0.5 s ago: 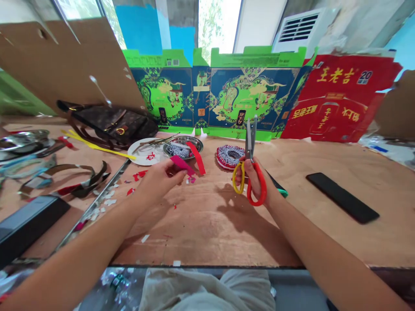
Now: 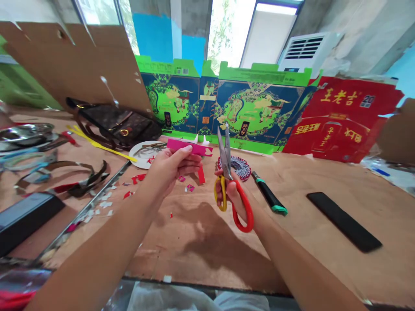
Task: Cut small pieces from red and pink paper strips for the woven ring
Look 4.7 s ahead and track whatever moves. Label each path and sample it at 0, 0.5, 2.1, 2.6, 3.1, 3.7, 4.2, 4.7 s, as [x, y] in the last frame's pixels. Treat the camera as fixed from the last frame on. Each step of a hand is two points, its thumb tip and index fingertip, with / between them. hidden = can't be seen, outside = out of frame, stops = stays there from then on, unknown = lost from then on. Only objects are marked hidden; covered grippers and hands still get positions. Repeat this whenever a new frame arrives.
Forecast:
scissors with red and yellow handles: [230, 181] [217, 197] [219, 199] [218, 200] [218, 201] [234, 187] [233, 187] [221, 205]
pink paper strip: [189, 148] [184, 156] [191, 166] [189, 165] [185, 160] [209, 177] [204, 171] [186, 155]
left hand: [195, 149]/[197, 156] [191, 156]/[192, 158] [202, 165]/[197, 169] [200, 165]/[196, 167] [196, 160]/[193, 161] [215, 181]/[212, 184] [212, 177]/[205, 175] [192, 157]/[187, 164]
right hand: [228, 182]/[214, 176] [212, 208]/[203, 192] [217, 201]/[204, 196] unknown

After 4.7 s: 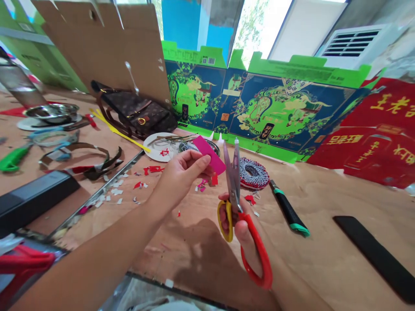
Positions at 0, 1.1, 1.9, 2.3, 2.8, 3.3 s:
left hand: [214, 157]/[206, 163] [215, 158]/[208, 164] [217, 160]/[207, 167] [219, 160]/[209, 166] stops
right hand: [223, 216]/[217, 202] [233, 231]/[214, 206] [225, 228]/[216, 204] [228, 226]/[213, 207] [235, 223]/[215, 208] [235, 223]/[216, 209]

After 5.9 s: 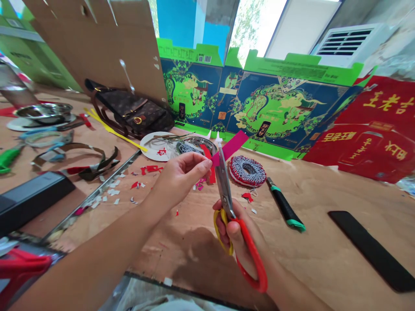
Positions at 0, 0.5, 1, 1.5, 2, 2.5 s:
pink paper strip: [230, 148] [233, 154] [232, 166] [231, 170] stops
left hand: [217, 162]/[211, 169] [216, 158]/[209, 166] [211, 155]/[207, 164] [210, 158]/[206, 164] stops

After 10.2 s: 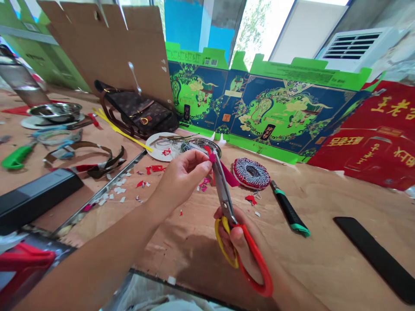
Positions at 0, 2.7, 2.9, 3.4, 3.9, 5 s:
scissors with red and yellow handles: hidden [247, 198] [249, 196] [253, 193] [249, 197] [227, 208]
pink paper strip: [226, 174] [215, 201] stops
left hand: [215, 163]/[210, 167] [204, 163]/[200, 167] [201, 164]/[197, 169] [206, 154]/[201, 152] [203, 159]/[203, 157] [205, 184]/[206, 187]

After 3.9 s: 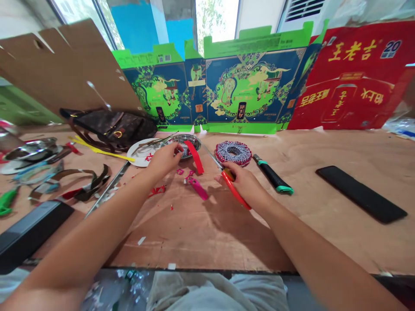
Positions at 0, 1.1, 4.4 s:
scissors with red and yellow handles: [228, 176] [213, 192] [215, 202]
left hand: [181, 155]/[182, 153] [187, 177]/[190, 179] [192, 198]/[192, 196]
right hand: [217, 178]/[217, 167] [214, 197]/[206, 186] [267, 164]/[269, 150]

